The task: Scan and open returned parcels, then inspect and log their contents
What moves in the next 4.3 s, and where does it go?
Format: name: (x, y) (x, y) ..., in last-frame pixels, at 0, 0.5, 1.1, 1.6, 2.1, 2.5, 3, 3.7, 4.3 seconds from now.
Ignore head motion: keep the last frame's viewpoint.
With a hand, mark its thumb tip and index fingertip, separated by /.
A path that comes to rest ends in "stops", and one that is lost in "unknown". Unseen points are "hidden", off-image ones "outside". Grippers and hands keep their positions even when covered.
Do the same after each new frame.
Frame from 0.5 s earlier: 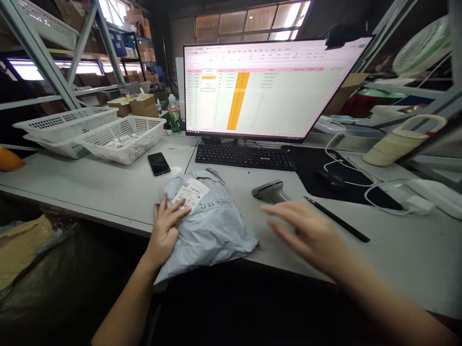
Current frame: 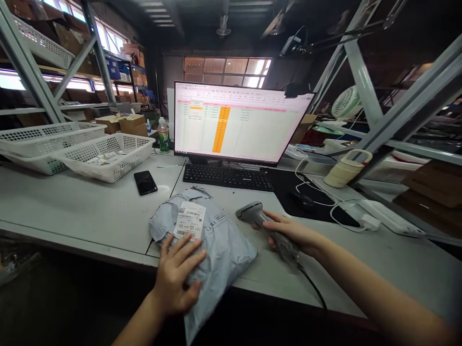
grey plastic mailer bag: (206, 245) (218, 242) (217, 241) (227, 246) (231, 251) (223, 246) (221, 247) (214, 224) (218, 222)
grey handheld barcode scanner: (269, 229) (273, 225) (290, 236) (271, 228) stops
black computer mouse: (301, 201) (301, 201) (301, 201) (301, 201) (301, 201) (301, 201) (301, 201) (285, 197) (300, 197)
left hand: (201, 280)/(209, 255) (259, 301)/(253, 263) (259, 303)/(255, 265) (192, 246)/(192, 225) (185, 253)/(201, 248) (185, 252)/(197, 248) (186, 254)/(198, 251) (195, 267)/(201, 252) (194, 258)/(199, 251)
right hand: (261, 223)/(256, 211) (267, 220)/(253, 203) (280, 239)/(268, 211) (263, 219)/(265, 208) (271, 209)/(264, 217) (268, 215)/(263, 218) (268, 219)/(266, 219) (276, 196)/(279, 192) (297, 195)/(297, 192)

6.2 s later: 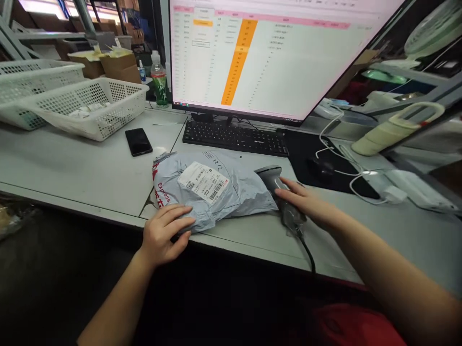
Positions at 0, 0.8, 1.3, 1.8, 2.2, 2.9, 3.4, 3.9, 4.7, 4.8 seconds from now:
grey plastic mailer bag: (211, 187) (199, 189) (196, 189) (199, 189) (207, 191) (215, 196) (219, 193) (219, 192) (210, 190) (209, 183)
grey handheld barcode scanner: (282, 195) (296, 202) (314, 214) (323, 221) (301, 182) (294, 183) stops
left hand: (187, 230)/(194, 221) (185, 231)/(193, 223) (185, 231)/(193, 223) (186, 237)/(193, 227) (184, 238)/(192, 229) (232, 191)/(241, 168) (227, 199)/(238, 171) (226, 190)/(234, 166) (189, 143)/(191, 149) (182, 138)/(185, 145)
right hand: (271, 190)/(268, 179) (302, 215)/(270, 202) (336, 246)/(296, 209) (353, 265)/(312, 217) (297, 187)/(289, 174) (305, 161)/(308, 157) (319, 161)/(321, 157) (319, 161)/(319, 158) (273, 182)/(259, 164) (261, 193)/(254, 161)

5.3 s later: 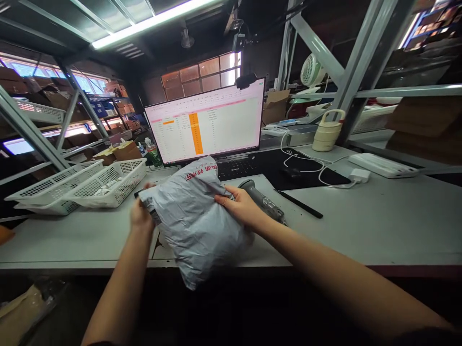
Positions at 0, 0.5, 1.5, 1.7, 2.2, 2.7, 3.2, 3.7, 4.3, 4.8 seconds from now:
grey plastic mailer bag: (199, 219) (213, 240) (213, 246) (213, 248) (213, 242) (210, 251) (215, 261) (206, 253) (202, 267) (203, 268)
slim black utility knife: (300, 204) (274, 179) (221, 203) (217, 205) (214, 204) (291, 199) (300, 210) stops
left hand: (138, 183)/(143, 174) (190, 208)/(191, 212) (198, 215)/(197, 216) (195, 212)/(195, 218) (193, 211)/(191, 222) (193, 210)/(189, 222) (198, 213)/(188, 227) (175, 213)/(164, 226) (195, 233)/(190, 237) (140, 230)/(129, 241)
right hand: (212, 197)/(209, 196) (262, 189)/(261, 179) (208, 209)/(213, 214) (216, 209)/(210, 211) (226, 200)/(219, 200) (281, 192)/(276, 190) (218, 221)/(213, 220) (239, 223)/(242, 223) (202, 261)/(203, 239) (247, 262)/(268, 268)

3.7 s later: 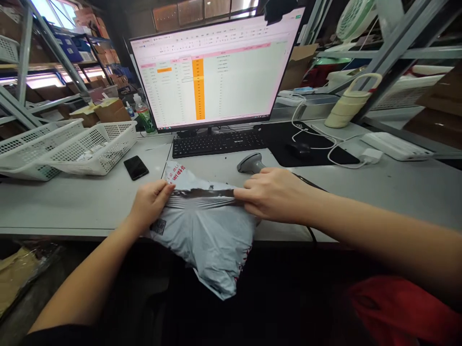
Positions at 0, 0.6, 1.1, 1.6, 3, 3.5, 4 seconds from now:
grey plastic mailer bag: (206, 229) (202, 243) (201, 243) (204, 219) (194, 187) (147, 195) (88, 206)
white and yellow plastic-wrapped garment: hidden (205, 190) (205, 190) (190, 195) (256, 78) outside (194, 210)
left hand: (172, 185)/(159, 200) (195, 209)/(188, 211) (130, 201)/(119, 212) (159, 205)/(153, 184) (146, 176)/(149, 178) unknown
right hand: (244, 199)/(247, 199) (201, 237)/(203, 214) (252, 241)/(273, 246) (229, 196)/(227, 178) (294, 76)/(282, 66) (369, 22)/outside (187, 249)/(176, 230)

